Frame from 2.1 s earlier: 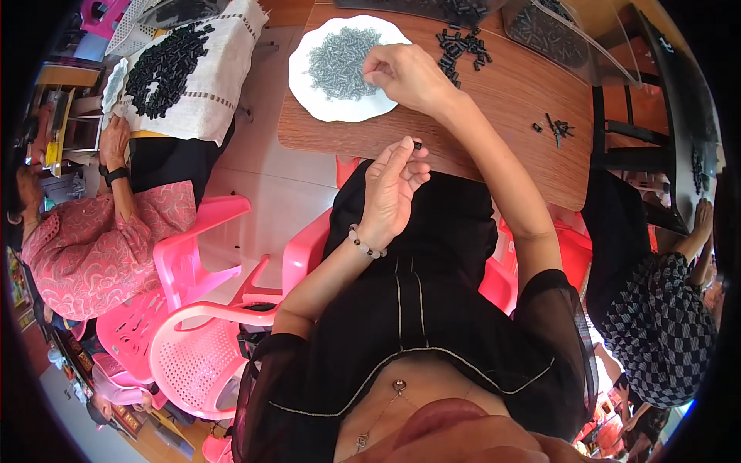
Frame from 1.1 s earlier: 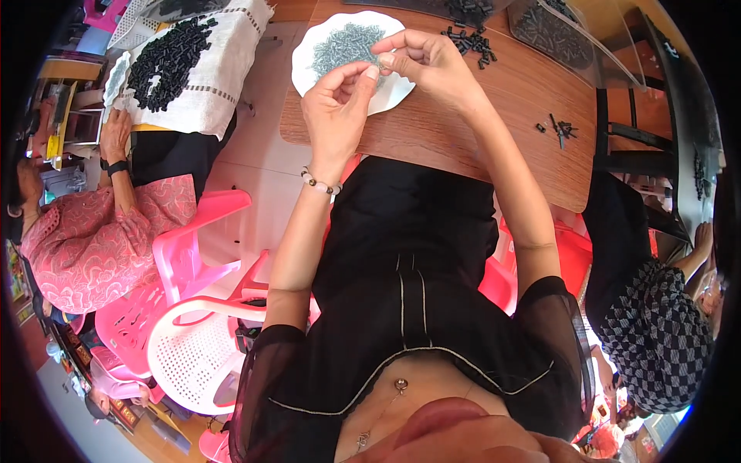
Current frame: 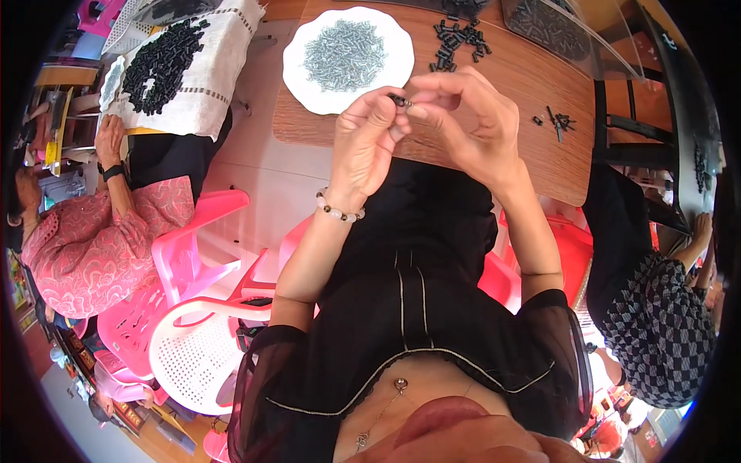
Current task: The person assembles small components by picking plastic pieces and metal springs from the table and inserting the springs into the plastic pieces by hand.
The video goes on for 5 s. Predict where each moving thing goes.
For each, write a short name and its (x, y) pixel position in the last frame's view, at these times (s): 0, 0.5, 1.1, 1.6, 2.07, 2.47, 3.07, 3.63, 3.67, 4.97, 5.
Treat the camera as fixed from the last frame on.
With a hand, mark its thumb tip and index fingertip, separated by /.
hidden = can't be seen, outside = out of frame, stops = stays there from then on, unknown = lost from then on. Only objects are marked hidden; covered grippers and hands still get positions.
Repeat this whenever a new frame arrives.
black plastic sleeve: (397, 100) (421, 117) (432, 136) (448, 153) (458, 156) (447, 144) (440, 139) (448, 140) (448, 141) (450, 153) (450, 153)
small metal spring: (409, 104) (431, 123) hidden hidden hidden hidden hidden hidden hidden hidden hidden
small black plastic insert: hidden hidden hidden hidden hidden hidden (472, 60) (462, 153) (462, 154) (460, 165) (460, 166)
left hand: (382, 100)/(397, 91) (411, 117)/(421, 107) (419, 130)/(436, 127) (435, 144)/(451, 147) (445, 150)/(462, 154) (436, 142)/(450, 145) (430, 135)/(444, 138) (433, 139)/(451, 138) (433, 140)/(451, 139) (443, 158)/(458, 157) (443, 159)/(458, 158)
right hand: (421, 107)/(423, 80) (445, 127)/(443, 110) (446, 143)/(440, 119) (457, 162)/(452, 146) (465, 165)/(463, 147) (478, 87)/(484, 79) (478, 66)/(483, 65) (463, 169)/(472, 155) (463, 170)/(473, 156) (458, 180)/(470, 175) (457, 180)/(470, 175)

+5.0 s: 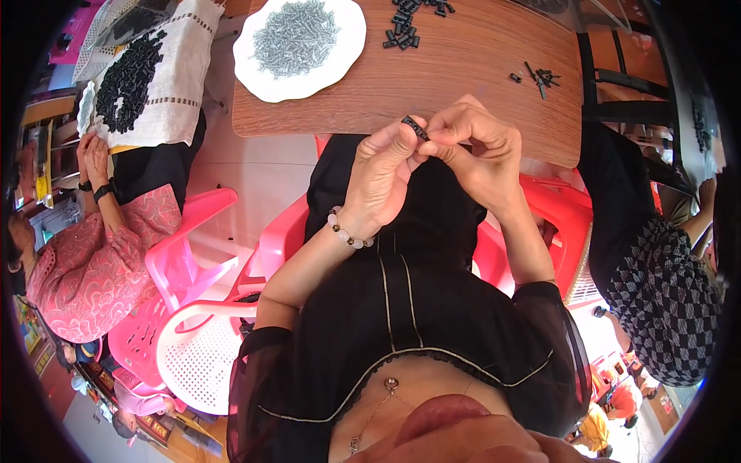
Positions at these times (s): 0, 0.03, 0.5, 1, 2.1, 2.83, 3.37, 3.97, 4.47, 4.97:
black plastic sleeve: (411, 123) (411, 123) (416, 139) (426, 152) (469, 31) hidden hidden hidden hidden hidden
small black plastic insert: (423, 134) (422, 135) (427, 151) hidden hidden hidden hidden hidden hidden hidden
left hand: (403, 130)/(421, 125) (403, 130)/(422, 127) (406, 146)/(423, 143) (415, 155)/(425, 153) (394, 104)/(411, 92) (397, 102)/(412, 93) (398, 104)/(414, 96) (399, 104)/(414, 95) (398, 103)/(415, 95) (386, 83)/(411, 87)
right hand: (423, 151)/(436, 144) (422, 151)/(435, 144) (419, 160)/(417, 115) (421, 176)/(410, 141) (480, 41)/(494, 31) (463, 7)/outside (440, 3)/outside (427, 18)/(425, 11) (427, 32)/(423, 24) (429, 72)/(425, 62)

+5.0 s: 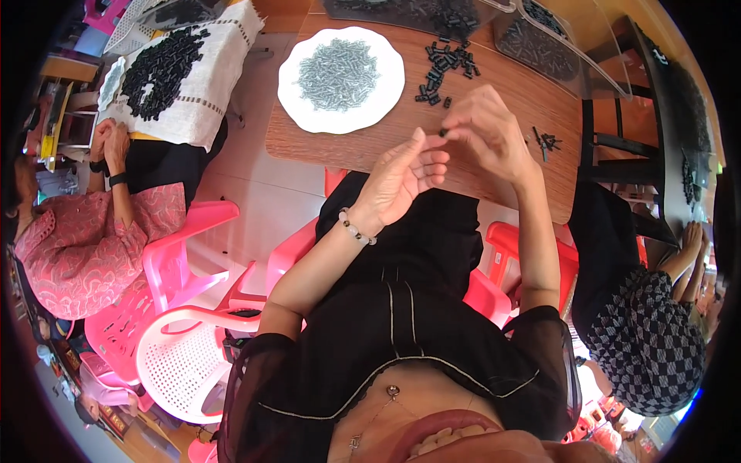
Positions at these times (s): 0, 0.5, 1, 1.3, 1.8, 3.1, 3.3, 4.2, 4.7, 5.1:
black plastic sleeve: (443, 132) hidden hidden hidden hidden (370, 119) (375, 113) hidden hidden (353, 115)
small metal spring: hidden hidden hidden hidden hidden (380, 116) (377, 107) (363, 79) (367, 86) (364, 91)
left hand: (418, 135)/(437, 142) (424, 157)/(438, 152) (423, 167)/(437, 166) (425, 167)/(436, 168) (420, 166)/(432, 166) (355, 119)/(373, 111) (359, 111)/(372, 106) (339, 96)/(348, 97) (350, 101)/(360, 102) (346, 103)/(357, 108)
right hand: (455, 132)/(454, 123) (432, 117)/(426, 100) (377, 88)/(376, 79) (375, 85)/(378, 80) (372, 83)/(373, 80) (390, 121)/(390, 92) (382, 112)/(384, 89) (371, 85)/(371, 71) (378, 88)/(376, 78) (377, 91)/(376, 81)

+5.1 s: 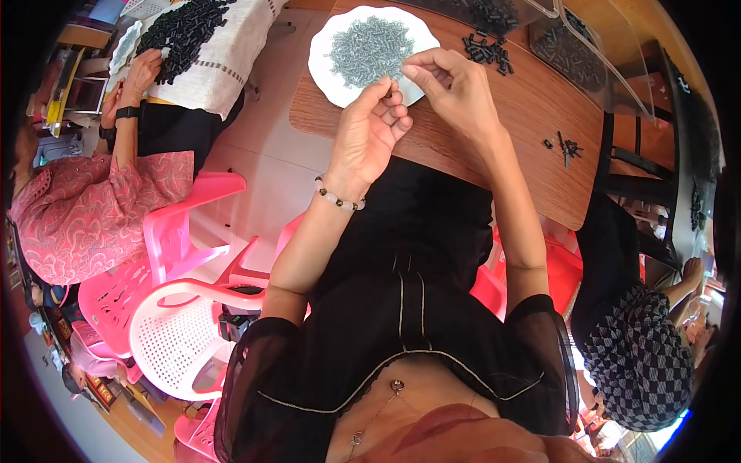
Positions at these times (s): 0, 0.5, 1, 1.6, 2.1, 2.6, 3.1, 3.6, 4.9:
black plastic sleeve: (388, 93) (417, 107) (441, 137) (453, 171) (448, 164) (445, 155) (443, 144) (441, 138) (449, 157)
small metal spring: (399, 71) (438, 106) (448, 144) hidden hidden hidden hidden hidden hidden
small black plastic insert: hidden hidden hidden hidden hidden (499, 69) (491, 92) (463, 149) (456, 170)
left hand: (383, 80)/(393, 87) (404, 103)/(420, 105) (425, 136)/(441, 133) (439, 162)/(454, 168) (437, 158)/(449, 165) (433, 147)/(447, 153) (432, 141)/(448, 142) (428, 137)/(444, 133) (439, 158)/(451, 154)
right hand: (414, 72)/(413, 62) (448, 112)/(452, 106) (456, 150)/(464, 142) (456, 185)/(454, 163) (485, 136)/(484, 124) (504, 73)/(508, 69) (498, 96)/(495, 92) (470, 157)/(474, 141) (457, 180)/(465, 174)

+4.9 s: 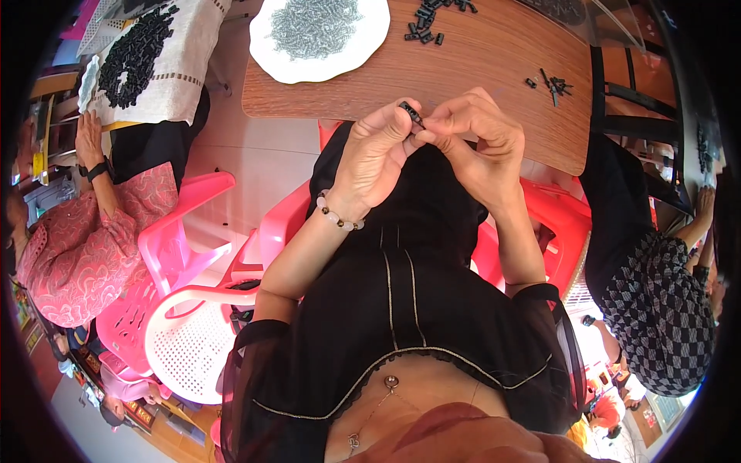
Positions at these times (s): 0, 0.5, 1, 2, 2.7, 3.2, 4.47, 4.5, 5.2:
black plastic sleeve: (410, 111) (408, 120) (416, 134) (424, 128) (425, 113) (430, 75) hidden hidden hidden
small black plastic insert: (420, 124) (417, 133) (423, 144) (432, 138) hidden hidden hidden hidden hidden
left hand: (397, 114)/(413, 107) (401, 126)/(416, 122) (404, 134)/(420, 137) (409, 134)/(425, 124) (414, 115)/(432, 116) (411, 74)/(427, 76) (432, 108)/(431, 119) (433, 107)/(432, 118) (439, 98)/(440, 110)
right hand: (424, 135)/(431, 127) (421, 140)/(427, 132) (420, 156)/(406, 121) (434, 150)/(432, 107) (432, 128)/(430, 101) (442, 88)/(450, 71) outside stops

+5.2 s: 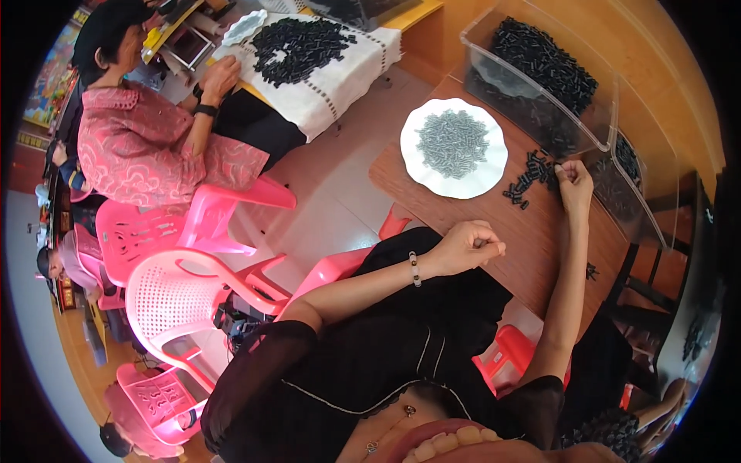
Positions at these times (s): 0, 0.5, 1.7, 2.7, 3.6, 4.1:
black plastic sleeve: (558, 166) (560, 159) (520, 202) (464, 208) (472, 203) (473, 212)
left hand: (503, 248)/(499, 257) (502, 245)/(502, 253) (495, 219)/(505, 218) (455, 206)/(464, 201) (460, 200)/(474, 195) (468, 208)/(478, 204)
right hand: (559, 165)/(563, 169) (559, 160)/(566, 164) (525, 209)/(530, 204) (473, 163)/(473, 158) (485, 212)/(492, 193) (486, 221)/(490, 204)

